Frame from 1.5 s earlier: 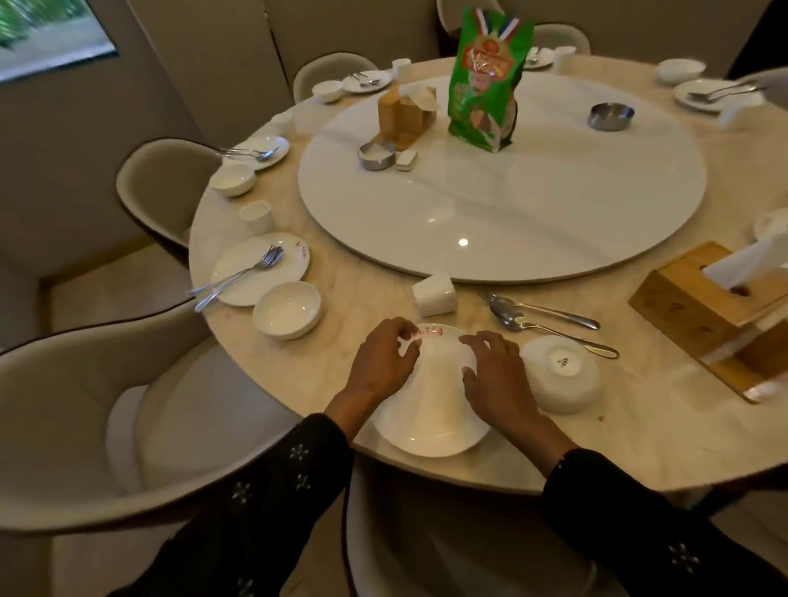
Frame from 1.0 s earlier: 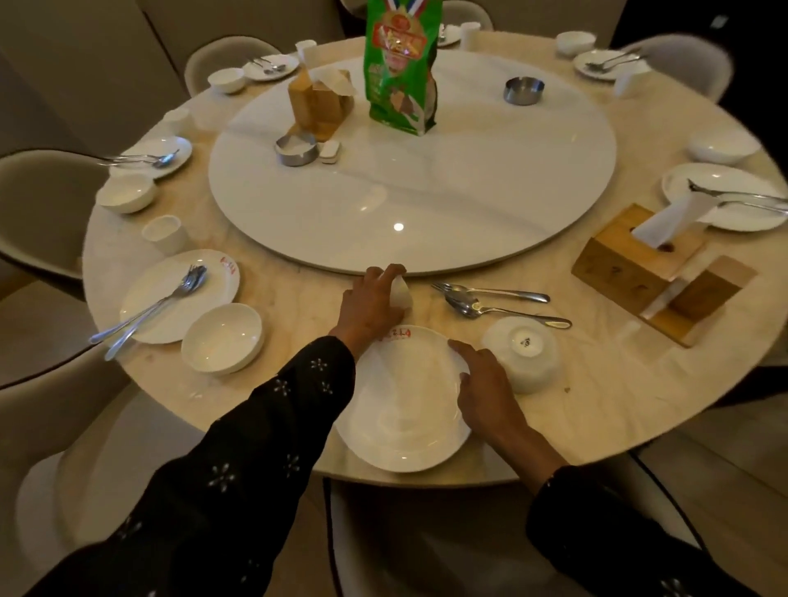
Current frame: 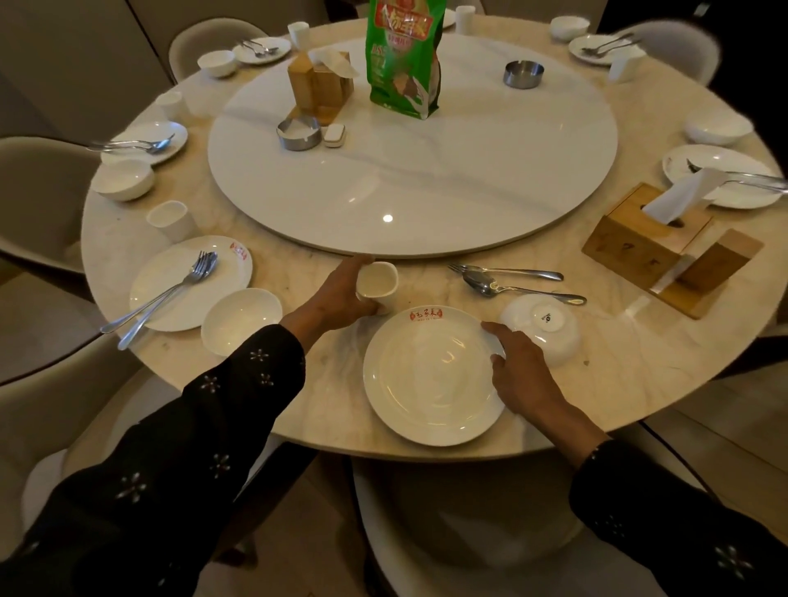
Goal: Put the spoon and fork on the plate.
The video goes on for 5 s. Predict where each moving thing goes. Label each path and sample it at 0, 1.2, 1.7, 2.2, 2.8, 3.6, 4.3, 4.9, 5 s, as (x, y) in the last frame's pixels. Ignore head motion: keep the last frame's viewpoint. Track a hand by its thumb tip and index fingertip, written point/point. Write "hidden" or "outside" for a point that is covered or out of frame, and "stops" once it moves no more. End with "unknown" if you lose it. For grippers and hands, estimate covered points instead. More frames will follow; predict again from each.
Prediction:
metal spoon: (520, 291) (533, 273) (611, 258) (602, 266) (584, 265) (467, 409) (451, 420) (467, 360) (467, 360)
metal fork: (508, 271) (508, 271) (513, 272) (508, 282) (500, 269) (420, 403) (429, 408) (439, 366) (439, 366)
left hand: (384, 312)/(371, 261) (502, 253)/(497, 250) (518, 258)/(505, 260) (501, 277)/(475, 273) (504, 258)/(490, 259) (428, 390)/(427, 393) (430, 393)/(422, 394) (480, 320)/(471, 318) (520, 307)/(506, 302)
right hand: (493, 353)/(486, 319) (525, 283)/(530, 282) (589, 256)/(593, 255) (582, 264)/(582, 264) (563, 258)/(563, 259) (455, 392)/(463, 387) (442, 396)/(453, 390) (550, 331)/(570, 316) (564, 325)/(581, 310)

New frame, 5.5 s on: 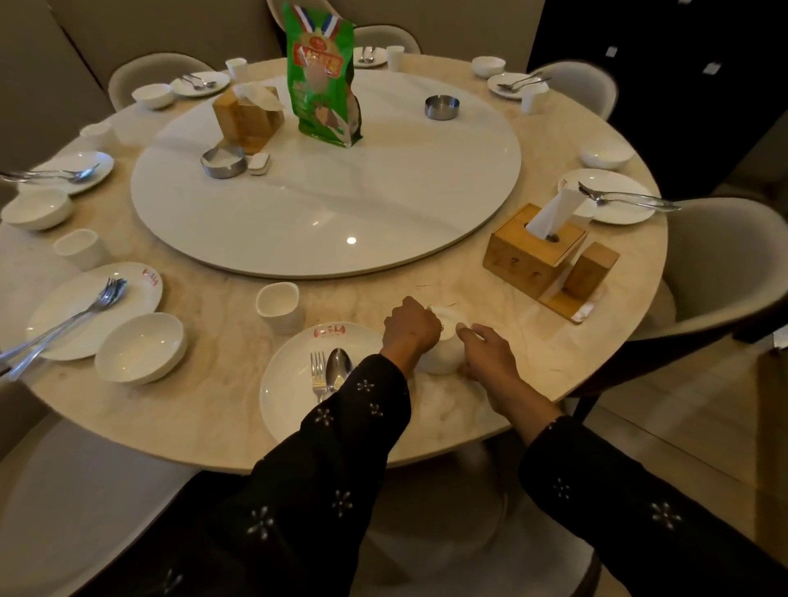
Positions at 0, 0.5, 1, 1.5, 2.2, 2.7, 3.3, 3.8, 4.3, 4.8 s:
white plate with red logo: (327, 385) (327, 385) (327, 385) (327, 385) (327, 385) (327, 385) (368, 381) (386, 371) (387, 371) (380, 365)
white bowl: (443, 341) (458, 322) (470, 326) (467, 327) (478, 321) stops
left hand: (428, 309)/(412, 311) (474, 302)/(463, 292) (483, 327)/(478, 314) (434, 313)/(430, 304) (441, 303)/(427, 304) (280, 366)/(271, 359) (301, 385)/(299, 372) (323, 375)/(321, 363) (324, 381)/(318, 372) (316, 371)/(304, 370)
right hand: (457, 320)/(467, 324) (495, 294)/(475, 318) (482, 308)/(473, 315) (500, 315)/(491, 310) (499, 301)/(508, 288) (381, 352)/(399, 327) (431, 376)/(430, 363) (451, 365)/(451, 353) (450, 369)/(455, 358) (446, 359)/(456, 351)

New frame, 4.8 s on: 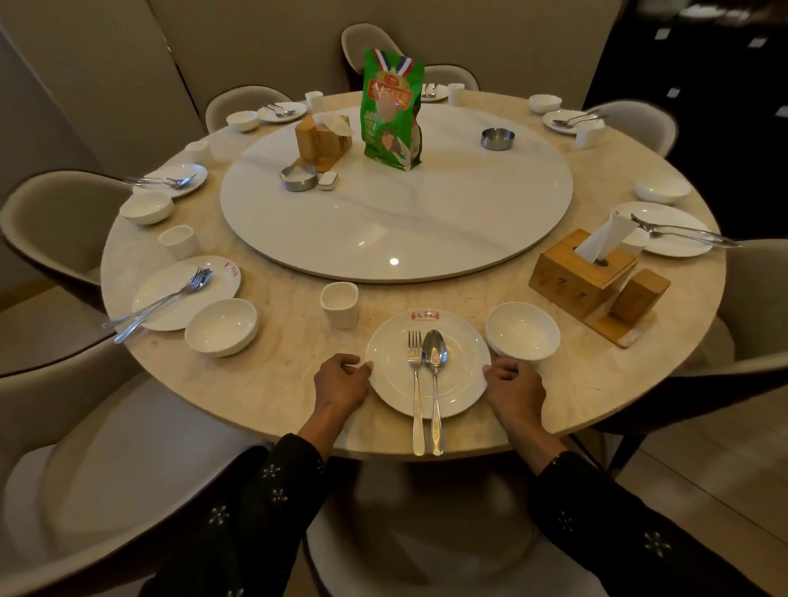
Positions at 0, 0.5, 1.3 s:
small white cup: (340, 304) (340, 304) (349, 325)
left hand: (368, 362)/(357, 361) (344, 325)/(316, 290) (357, 342)/(343, 298)
right hand: (490, 364)/(499, 359) (451, 372)/(453, 344) (452, 371)/(453, 343)

